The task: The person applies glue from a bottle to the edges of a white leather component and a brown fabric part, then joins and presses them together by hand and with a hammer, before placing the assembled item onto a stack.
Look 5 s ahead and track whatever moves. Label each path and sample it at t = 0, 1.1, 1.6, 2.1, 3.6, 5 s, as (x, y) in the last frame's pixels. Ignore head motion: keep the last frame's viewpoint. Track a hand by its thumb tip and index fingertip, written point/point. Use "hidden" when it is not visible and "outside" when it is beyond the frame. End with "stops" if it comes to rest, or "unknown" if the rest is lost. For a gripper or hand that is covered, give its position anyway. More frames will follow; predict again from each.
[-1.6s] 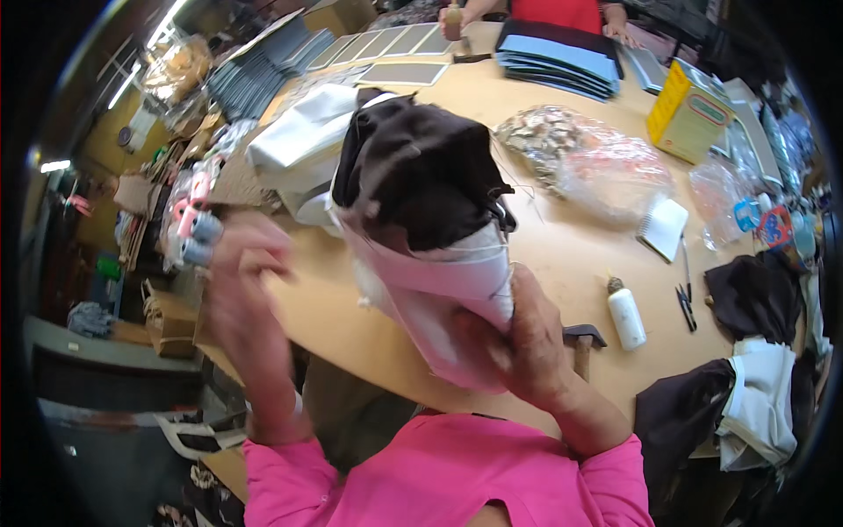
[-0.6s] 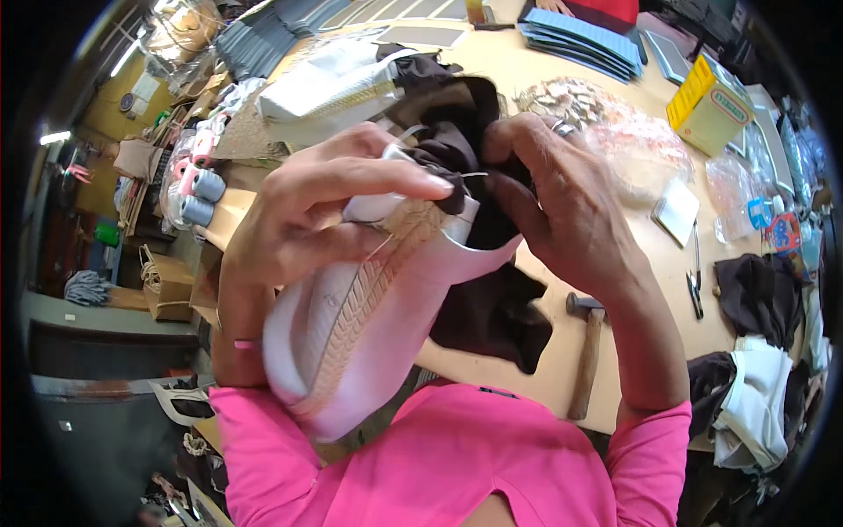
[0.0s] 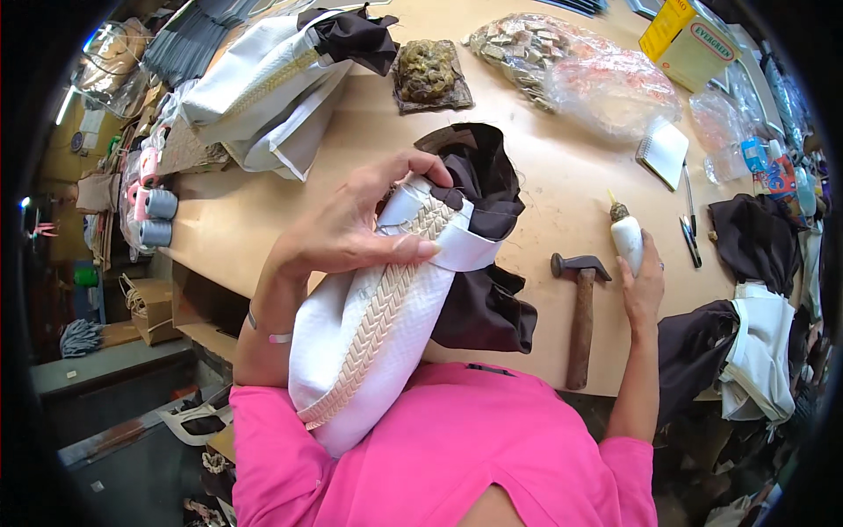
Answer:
white leather bag with braided trim and brown lining: (393, 296) (405, 304) (408, 302) (412, 298) (423, 300) (421, 303)
white glue bottle with crusted nozzle: (627, 241) (631, 247) (640, 249) (634, 252) (578, 305) (523, 347)
left hand: (428, 262)/(442, 177) (453, 264)/(470, 191) (459, 253)/(474, 191) (459, 250)/(474, 189) (456, 196)/(481, 186) (468, 198)/(488, 191)
right hand: (624, 260)/(647, 232) (643, 306)/(637, 209) (645, 294)/(643, 197) (641, 293)/(644, 195) (587, 345)/(617, 279) (552, 358)/(574, 333)

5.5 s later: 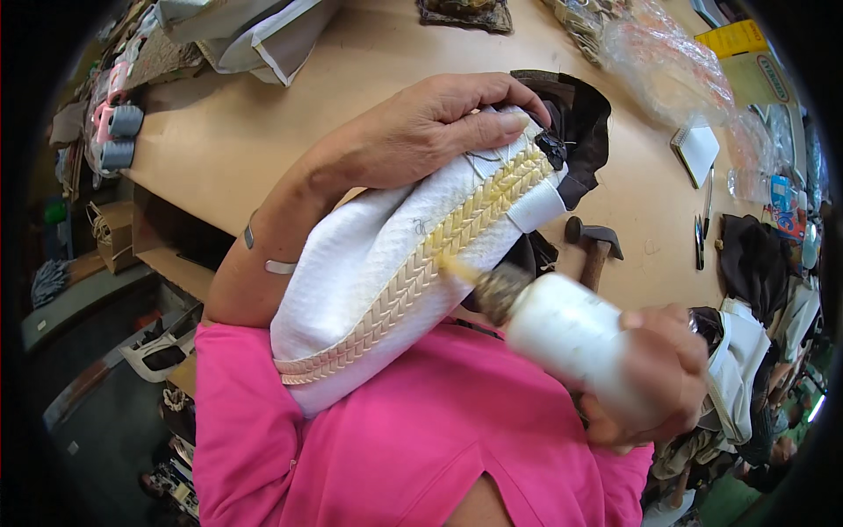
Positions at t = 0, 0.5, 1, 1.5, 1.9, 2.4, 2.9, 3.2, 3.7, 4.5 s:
white leather bag with braided trim and brown lining: (429, 253) (442, 268) (335, 357) (131, 250) (115, 53) hidden outside hidden (142, 22) (142, 22)
white leather bag with braided trim and brown lining: (728, 362) (728, 362) (728, 362) (728, 362) (728, 362) (728, 362) (728, 362) (728, 362) (727, 380) (815, 367)
white glue bottle with crusted nozzle: (573, 336) (575, 335) (668, 247) (641, 234) (649, 248) stops
left hand: (520, 129)/(541, 127) (518, 138)/(538, 119) (463, 140)/(460, 133) unknown
right hand: (598, 400)/(638, 357) (588, 386)/(639, 337) (683, 284)/(685, 247) (636, 253)/(657, 239) (576, 227)/(577, 201) unknown

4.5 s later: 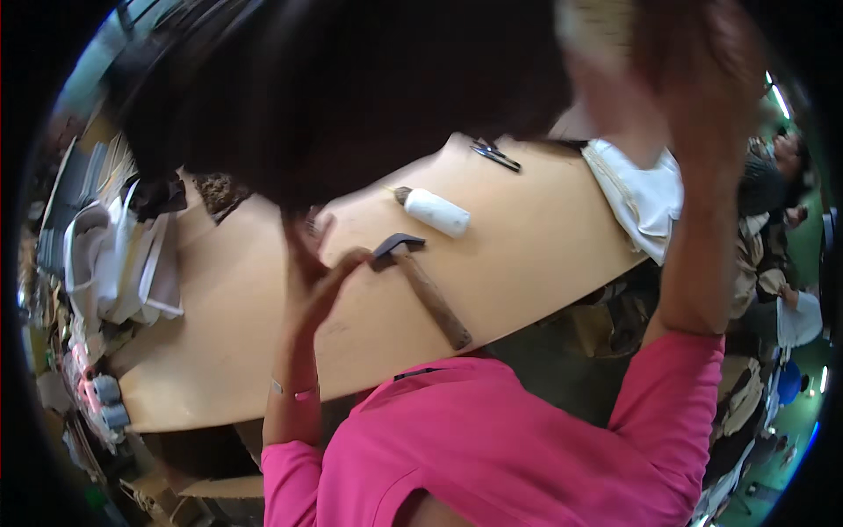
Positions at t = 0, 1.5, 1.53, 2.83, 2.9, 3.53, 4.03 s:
white leather bag with braided trim and brown lining: (553, 66) (238, 370) (238, 370) (221, 389) (223, 390) (225, 393) (283, 413)
left hand: (358, 250)/(293, 192) (271, 359)/(264, 337) (271, 357)/(263, 337) (260, 348)/(249, 335) (257, 350)/(239, 339) (274, 390)/(254, 370) (317, 382)/(306, 326)
right hand: outside (298, 223)/(297, 218) (293, 235)/(292, 231) (255, 339)/(261, 334) (251, 330)/(258, 326) (256, 350)/(255, 345) (443, 219)/(445, 187)

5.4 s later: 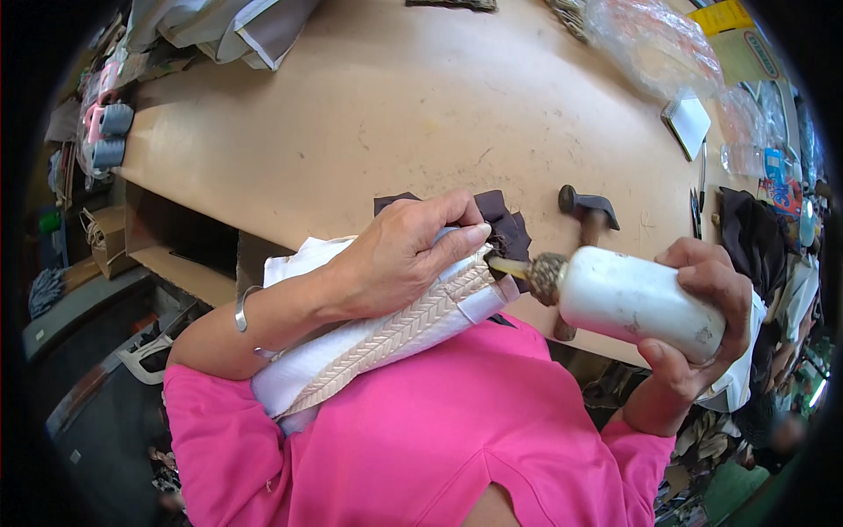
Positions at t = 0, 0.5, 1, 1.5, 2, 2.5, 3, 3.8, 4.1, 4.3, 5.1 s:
white leather bag with braided trim and brown lining: (389, 329) (387, 327) (384, 303) (380, 304) (383, 305) (380, 308) (380, 305) (376, 293) (355, 302) (338, 355) (395, 66)
white glue bottle with crusted nozzle: (632, 300) (629, 293) (575, 308) (573, 306) (547, 329) (521, 335) (517, 341) (606, 292) (658, 215) stops
left hand: (475, 236)/(465, 242) (476, 225)/(467, 236) (464, 185)/(459, 203) (466, 186)/(459, 200) (477, 191)/(467, 204) (476, 189)/(464, 202) (479, 188)/(466, 201) (458, 180)/(450, 196) (394, 186)/(389, 203) (333, 219)/(338, 235) (480, 228)/(489, 118)
right hand: (637, 350)/(690, 271) (640, 342)/(687, 263) (571, 351)/(636, 293) (558, 352)/(634, 305) (553, 359)/(626, 315) (513, 378)/(586, 336) (510, 380)/(579, 339) (633, 327)/(645, 258) (662, 238)/(675, 224) (639, 229)/(670, 207) (485, 60)/(503, 67)

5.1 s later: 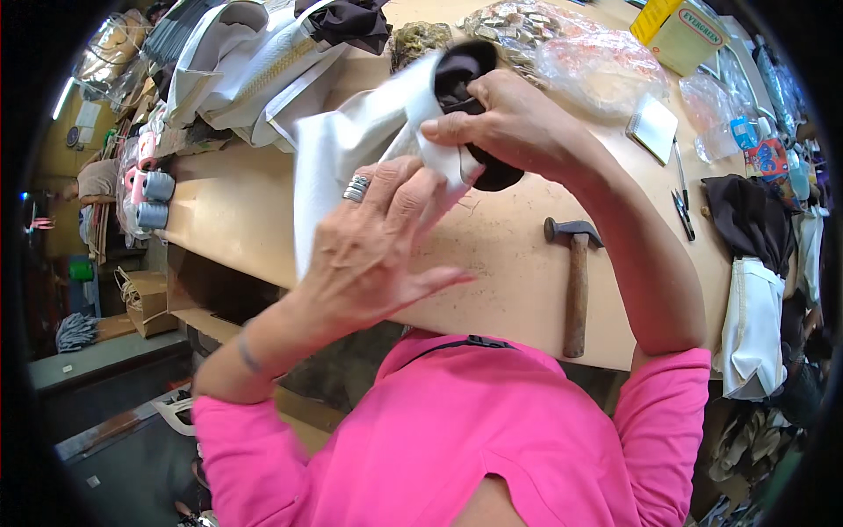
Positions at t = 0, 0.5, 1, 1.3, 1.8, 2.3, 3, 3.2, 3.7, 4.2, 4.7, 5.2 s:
white leather bag with braided trim and brown lining: (382, 152) (366, 177) (379, 255) (403, 248) (413, 257) (406, 271) (411, 274) (411, 274) (413, 271) (411, 272) (403, 263) (400, 264)
white glue bottle with crusted nozzle: (631, 220) (631, 220) (631, 220) (630, 212) (678, 227) (668, 234) (647, 247) (656, 253) (652, 257) (650, 248) (583, 289) (570, 288)
left hand: (453, 250)/(437, 175) (349, 164)/(353, 127) (404, 203)/(422, 125) (424, 215)/(457, 169) (478, 219)/(510, 185) (468, 216)/(512, 179) (490, 184)/(512, 185) (492, 185)/(514, 186) (490, 177)/(512, 179) (486, 172)/(511, 172) (483, 151)/(504, 152) (484, 149)/(505, 150)
right hand: (439, 135)/(458, 135) (434, 142)/(456, 64) (509, 141)/(503, 103) (610, 211)/(619, 178) (680, 252)/(670, 220) (712, 264)/(703, 195) (658, 301)/(700, 215) (663, 301)/(704, 214) (660, 298)/(697, 218) (666, 290)/(698, 210) (595, 325)/(651, 267) (589, 320)/(626, 281)

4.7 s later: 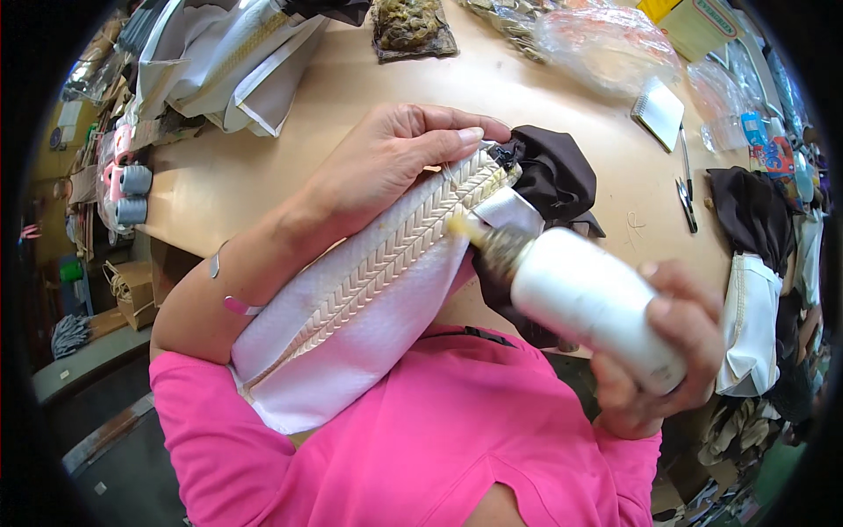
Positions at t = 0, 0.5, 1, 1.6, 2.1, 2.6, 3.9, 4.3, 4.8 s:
white leather bag with braided trim and brown lining: (385, 270) (382, 269) (382, 247) (375, 250) (377, 254) (380, 253) (387, 260) (383, 258) (383, 253)
white glue bottle with crusted nozzle: (590, 303) (576, 304) (615, 227) (587, 213) (585, 218) (586, 220) (697, 199) (668, 182) (637, 178)
left hand: (479, 138)/(503, 137) (480, 134)/(504, 134) (454, 120)/(479, 122) (437, 118)/(461, 117) (444, 120)/(468, 119) (447, 121)/(472, 121) (459, 123)/(479, 119) stops
right hand: (604, 355)/(673, 297) (600, 358)/(646, 314) (651, 252)/(652, 201) (621, 230)/(618, 187) (619, 235)/(620, 194) (620, 239)/(620, 196) (726, 219)/(704, 177) (689, 205)/(663, 177) (672, 194)/(640, 173)

